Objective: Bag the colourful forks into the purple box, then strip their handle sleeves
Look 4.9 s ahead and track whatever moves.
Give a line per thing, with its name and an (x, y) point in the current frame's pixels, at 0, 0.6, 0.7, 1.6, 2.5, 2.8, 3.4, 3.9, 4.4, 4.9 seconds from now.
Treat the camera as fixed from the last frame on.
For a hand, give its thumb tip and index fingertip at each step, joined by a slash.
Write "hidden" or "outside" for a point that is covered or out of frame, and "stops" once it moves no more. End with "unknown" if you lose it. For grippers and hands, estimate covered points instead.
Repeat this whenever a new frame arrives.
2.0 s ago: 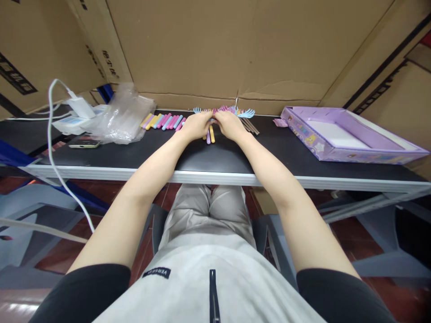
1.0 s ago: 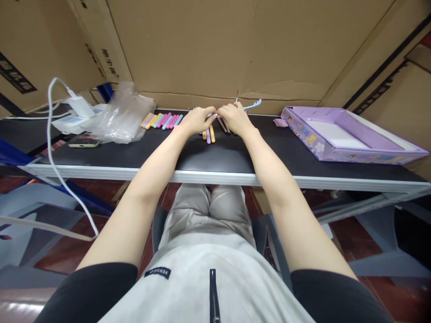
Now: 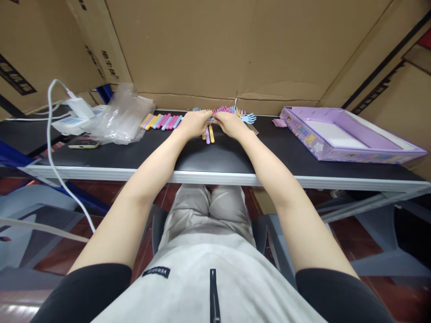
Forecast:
blue fork with metal shaft: (243, 118) (245, 111) (245, 111) (243, 114) (245, 107) (245, 107) (279, 121) (239, 104) (235, 110) (231, 115)
blue handle sleeve: (210, 117) (211, 118) (212, 118) (209, 123) (212, 119) (212, 119) (190, 115) (184, 109) (187, 116) (188, 119)
left hand: (209, 123)/(212, 120) (210, 120)/(212, 120) (210, 120)/(211, 122) (208, 125)/(209, 127) (211, 120)/(212, 123) (212, 120)/(211, 125) (193, 117)/(191, 123) (187, 125)/(189, 108) (186, 129)/(190, 117) (190, 127)/(191, 119)
right hand: (214, 121)/(210, 122) (218, 117)/(215, 121) (219, 117)/(216, 121) (213, 120)/(211, 124) (218, 117)/(215, 118) (218, 117)/(216, 119) (246, 113)/(243, 117) (232, 116)/(223, 119) unknown

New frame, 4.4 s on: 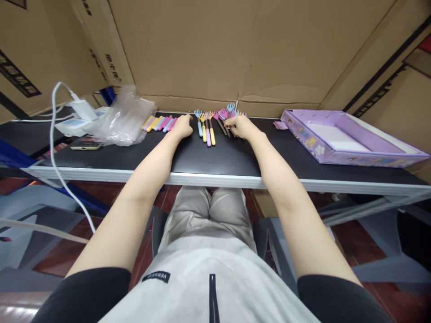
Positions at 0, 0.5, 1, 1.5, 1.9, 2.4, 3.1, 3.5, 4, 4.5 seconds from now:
blue fork with metal shaft: (236, 112) (232, 117) (232, 118) (232, 119) (232, 120) (228, 120) (226, 119) (227, 119) stops
blue fork with metal shaft: (199, 123) (199, 123) (199, 123) (199, 123) (198, 119) (198, 117) (198, 114) stops
blue handle sleeve: (189, 118) (189, 120) (190, 123) (184, 124) (180, 124) stops
left hand: (187, 131)/(192, 119) (192, 128)/(192, 121) (188, 128)/(192, 125) (189, 127)/(189, 122) (199, 128)/(202, 128) (194, 130)/(197, 129) (195, 129)/(199, 127) stops

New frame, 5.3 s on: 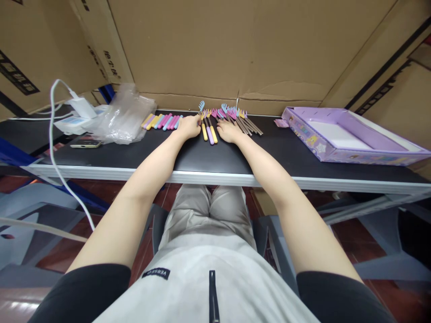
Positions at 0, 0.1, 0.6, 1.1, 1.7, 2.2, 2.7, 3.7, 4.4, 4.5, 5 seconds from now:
blue fork with metal shaft: (201, 112) (200, 112) (202, 111) (216, 115) (239, 117) (243, 114) (249, 109) (241, 113) (240, 122) (239, 122) (240, 117)
blue handle sleeve: hidden hidden hidden (209, 118) (211, 120) (212, 117) (187, 114) hidden hidden hidden hidden
left hand: (196, 126)/(200, 126) (196, 126)/(201, 125) (196, 126)/(201, 125) (202, 124)/(210, 119) (209, 123)/(213, 121) (209, 121)/(213, 122) (186, 116)/(186, 114) (192, 128)/(194, 118) (196, 127)/(197, 120) stops
right hand: (218, 127)/(216, 125) (219, 127)/(217, 124) (221, 127)/(221, 124) (222, 121)/(217, 111) (216, 119)/(211, 120) (216, 116)/(211, 118) (247, 108)/(242, 111) (236, 118)/(231, 116) (240, 125)/(231, 124) (240, 123)/(232, 121) (237, 126)/(232, 125)

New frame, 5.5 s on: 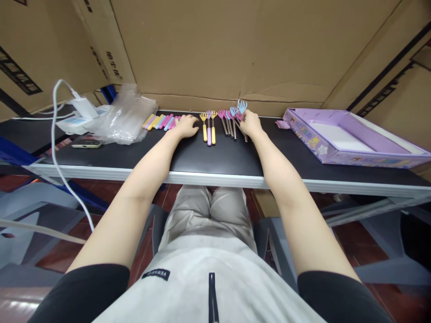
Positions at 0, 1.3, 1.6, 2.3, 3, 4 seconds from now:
yellow handle sleeve: (205, 133) (203, 137) (200, 137) stops
left hand: (197, 128)/(198, 122) (203, 133)/(206, 132) stops
right hand: (243, 123)/(237, 120) (229, 124)/(227, 119) unknown

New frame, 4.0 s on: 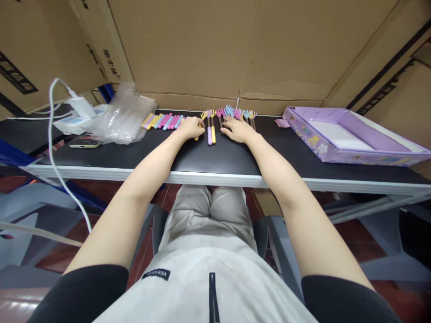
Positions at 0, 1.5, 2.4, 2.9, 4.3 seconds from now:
yellow fork with metal shaft: (201, 123) (219, 119) (222, 114) (253, 107) (241, 111)
yellow handle sleeve: (197, 136) (215, 121) (215, 117) (184, 106) hidden
left hand: (200, 131)/(204, 129) (208, 127)/(214, 123) (212, 120)/(214, 121) (184, 106)/(184, 106) (195, 124)/(193, 119)
right hand: (220, 129)/(220, 126) (220, 118)/(215, 122) (219, 113)/(215, 119) (256, 108)/(252, 111) (239, 113)/(237, 113)

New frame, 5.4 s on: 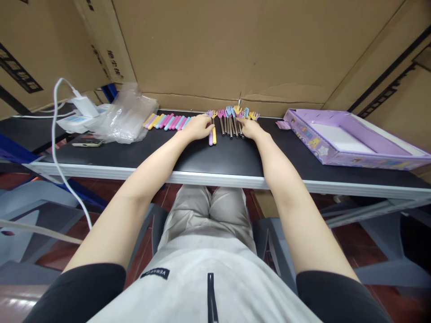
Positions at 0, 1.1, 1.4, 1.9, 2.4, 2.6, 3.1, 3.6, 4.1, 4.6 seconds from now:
yellow fork with yellow sleeve: (214, 128) (213, 126) (213, 125) (212, 123) (221, 115) (228, 117) (237, 119) (238, 118) stops
purple fork with purple sleeve: (211, 135) (208, 117) stops
left hand: (210, 126)/(211, 128) (214, 131)/(210, 131) (213, 130)/(208, 129) (213, 127)/(210, 128) (215, 128)/(216, 128) (219, 129)/(220, 130) (219, 125)/(222, 124) (221, 124)/(223, 122) (222, 122)/(223, 122) (222, 120)/(223, 122)
right hand: (241, 125)/(235, 119) (249, 127)/(244, 121) (248, 124)/(244, 122) (249, 122)/(244, 121) (231, 121)/(223, 110) (227, 121)/(218, 116) (223, 124)/(218, 128) (226, 121)/(222, 125) stops

